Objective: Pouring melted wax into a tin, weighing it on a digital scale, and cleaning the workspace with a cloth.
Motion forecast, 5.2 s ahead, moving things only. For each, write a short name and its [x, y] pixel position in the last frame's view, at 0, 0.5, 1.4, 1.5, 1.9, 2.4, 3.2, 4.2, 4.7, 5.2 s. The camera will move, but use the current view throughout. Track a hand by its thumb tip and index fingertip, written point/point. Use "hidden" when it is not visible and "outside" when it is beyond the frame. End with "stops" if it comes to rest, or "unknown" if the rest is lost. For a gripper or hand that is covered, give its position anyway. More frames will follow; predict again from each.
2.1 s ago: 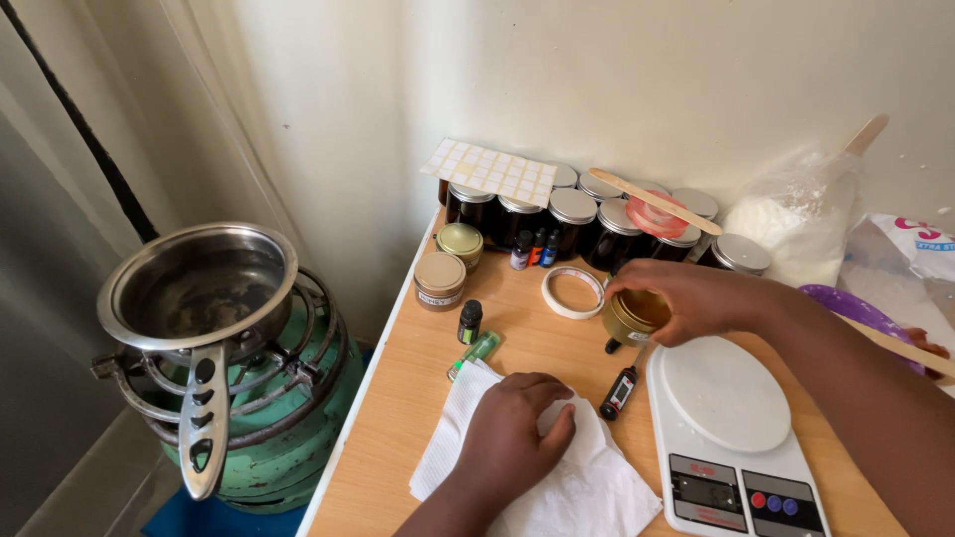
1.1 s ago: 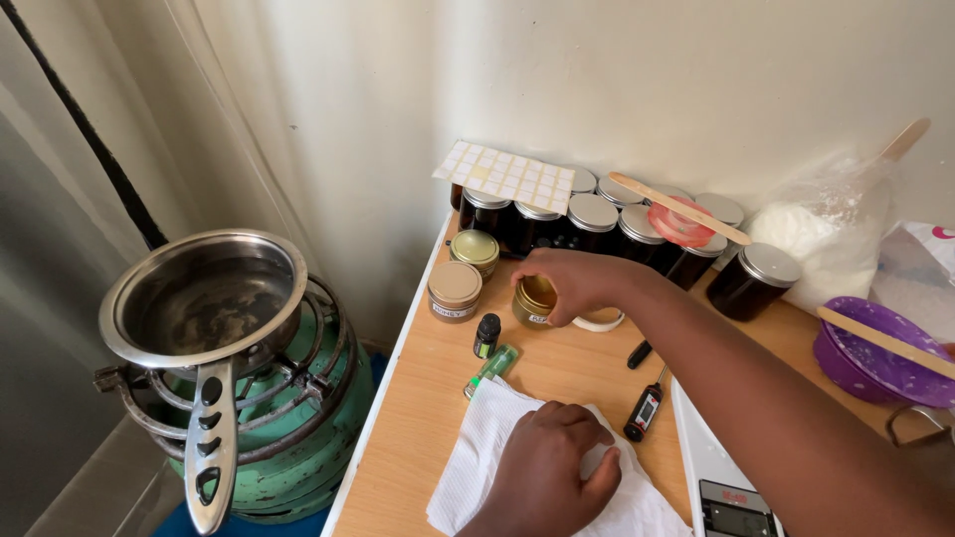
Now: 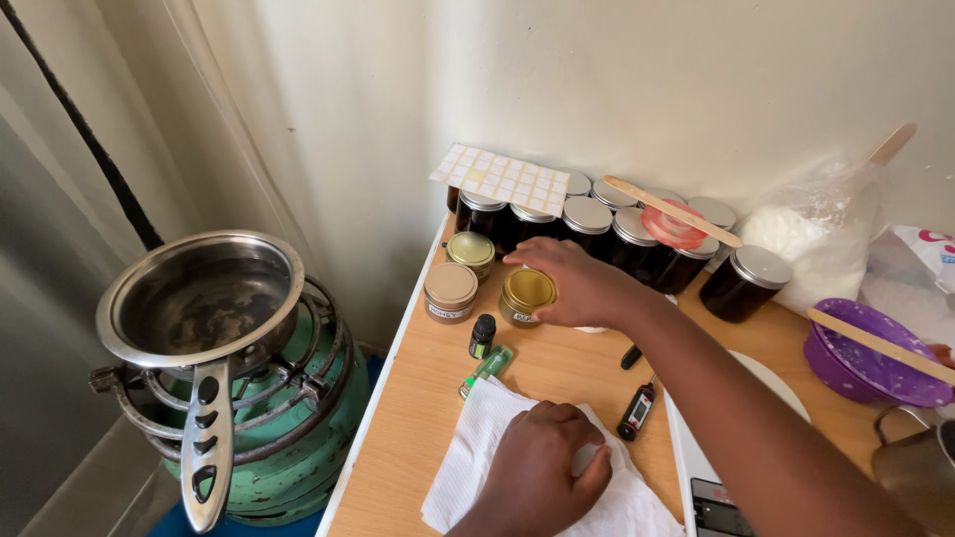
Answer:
gold candle tin: [527, 295] [527, 296] [523, 290] [522, 289] [515, 284] stops
small dark oil bottle with green label: [482, 337] [482, 337] [482, 337] [482, 337] [482, 337] [482, 337] [539, 292] [605, 265] stops
green lighter: [488, 370] [488, 370] [488, 370] [488, 370] [488, 370] [488, 370] [488, 370] [488, 370] [614, 323] [697, 310]
right hand: [536, 315]/[506, 260] [525, 320]/[558, 259] [510, 313]/[541, 264] [508, 312]/[542, 265] [500, 306]/[541, 262] [493, 301]/[538, 256] [533, 303]/[539, 279] [518, 329]/[506, 315] [627, 328]/[617, 313] [692, 354]/[699, 335]

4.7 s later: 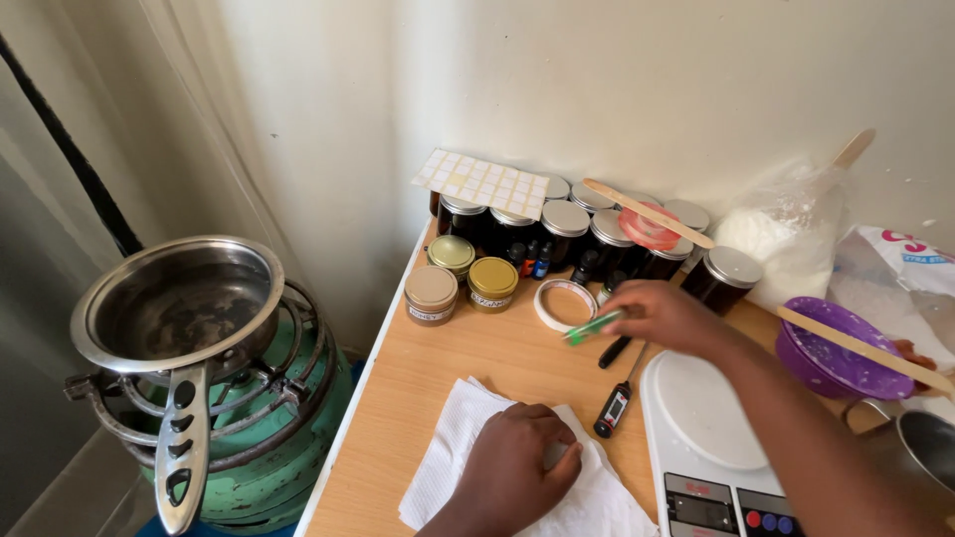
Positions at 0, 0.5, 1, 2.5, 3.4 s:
green lighter: [594, 325] [678, 312] stops
white digital scale: [716, 447] [716, 447] [759, 507] outside outside
steel mug: [916, 459] [916, 459] [916, 459] [950, 471] outside
left hand: [577, 451]/[573, 450] [578, 470]/[570, 441] [543, 443]/[563, 432] [570, 447]/[564, 437] [566, 452]/[563, 438]
right hand: [606, 329]/[596, 314] [667, 354]/[674, 335] [672, 474]/[688, 403] [927, 463]/outside outside

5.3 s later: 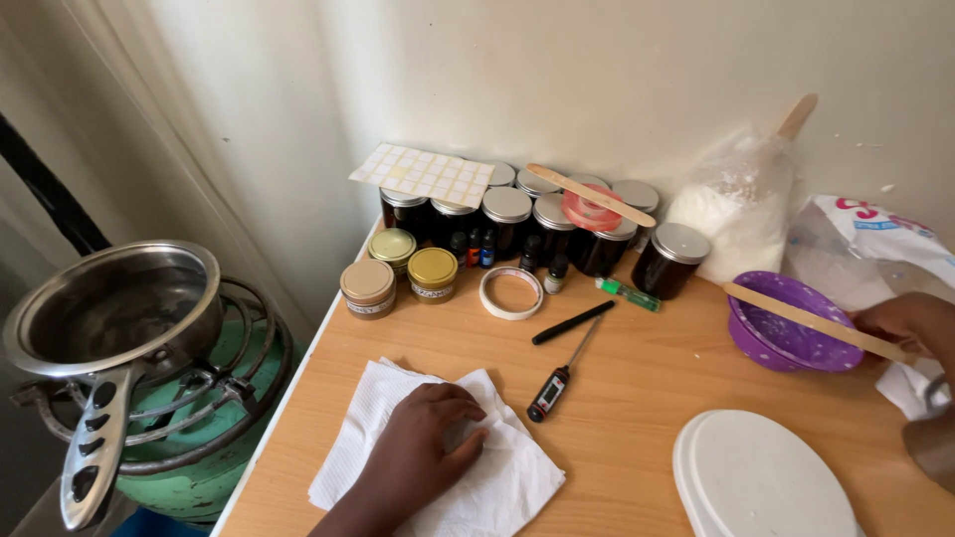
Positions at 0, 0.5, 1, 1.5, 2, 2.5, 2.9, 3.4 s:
white digital scale: [767, 492] [767, 492] [767, 492] [767, 492] [814, 520] [857, 499] stops
orange cloth: [876, 324] [874, 302] [776, 219] [463, 419] [433, 391] [414, 381] [439, 406] [484, 438]
white paper towel: [439, 455] [431, 468] [424, 526] stops
left hand: [482, 435]/[484, 419] [483, 444]/[475, 447] [454, 383]/[465, 376] [443, 380]/[466, 379] [426, 371]/[448, 345] [417, 371]/[432, 339] [438, 392]/[464, 361] [466, 400]/[458, 408]
right hand: [866, 433]/[854, 326] [855, 331]/[840, 310] [798, 214]/[814, 182] [509, 388]/[504, 365] [722, 483]/[771, 426] [754, 445]/[797, 402] [548, 518]/[550, 458] [535, 441]/[545, 425]

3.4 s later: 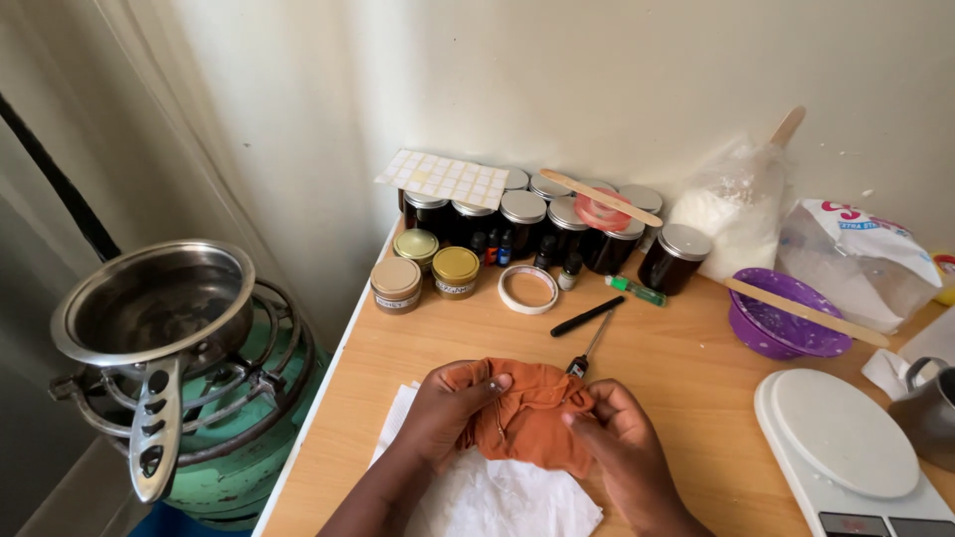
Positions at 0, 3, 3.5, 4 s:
orange cloth: [527, 415] [553, 425] [559, 413] [562, 367]
white paper towel: [485, 485] [485, 485] [485, 485] [520, 482]
right hand: [570, 419]/[578, 405] [582, 429]/[574, 380] [587, 417]/[583, 375] [590, 368]/[590, 334]

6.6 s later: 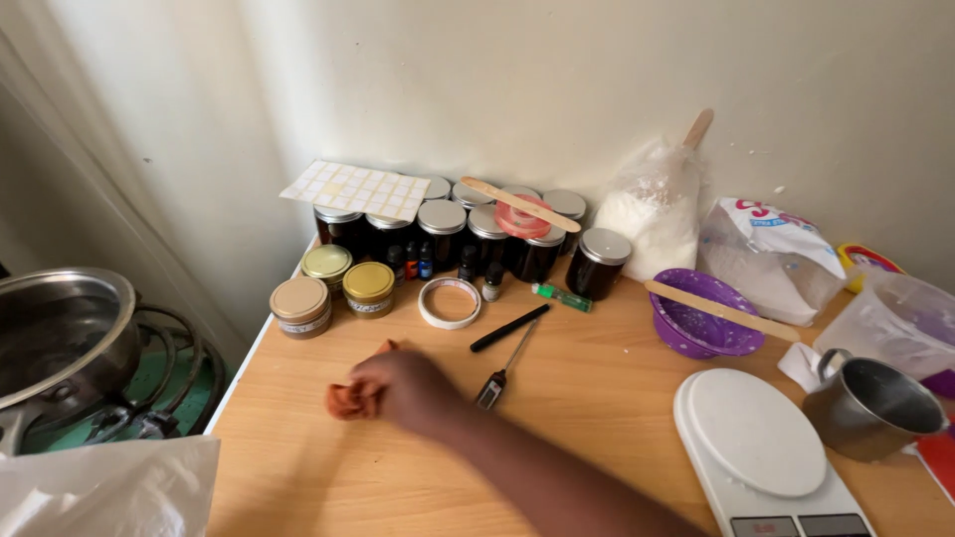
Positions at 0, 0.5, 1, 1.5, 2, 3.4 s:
orange cloth: [358, 391] [374, 528] [544, 485] [563, 466] [548, 411] [522, 394]
white paper towel: hidden [261, 454] [228, 469] [274, 459] stops
digital probe thermometer: [491, 389] [491, 389] [491, 389] [491, 389] [522, 332] [340, 386]
black pen: [509, 328] [509, 328] [509, 328] [509, 328] [527, 321] [357, 361]
right hand: [362, 387]/[385, 396] outside [599, 490]/[533, 502] [585, 474]/[548, 462] [579, 429]/[534, 424] [522, 399]/[522, 413]

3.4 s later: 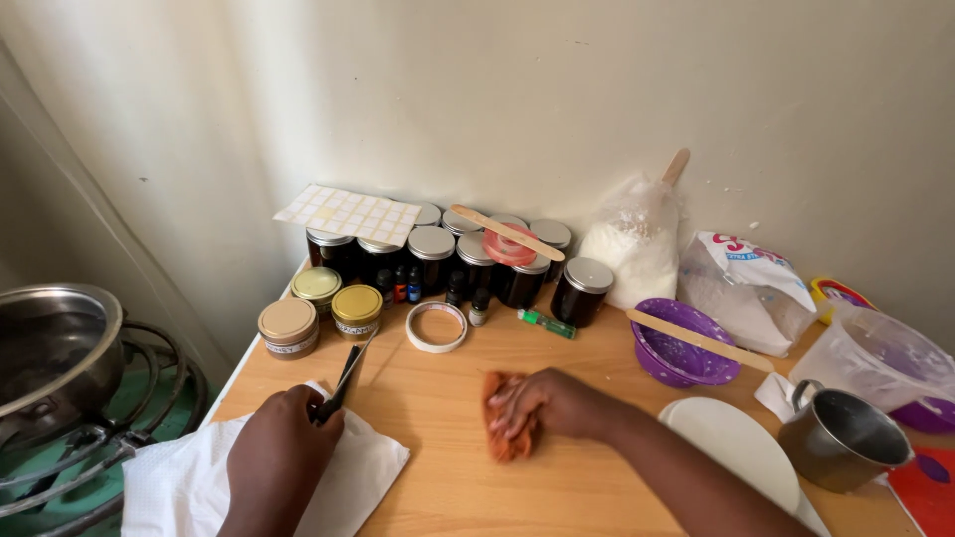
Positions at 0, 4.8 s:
orange cloth: [507, 416] [585, 524]
digital probe thermometer: [328, 403] [300, 439]
black pen: [345, 380] [340, 402]
right hand: [507, 422]/[507, 435] outside/[574, 522]

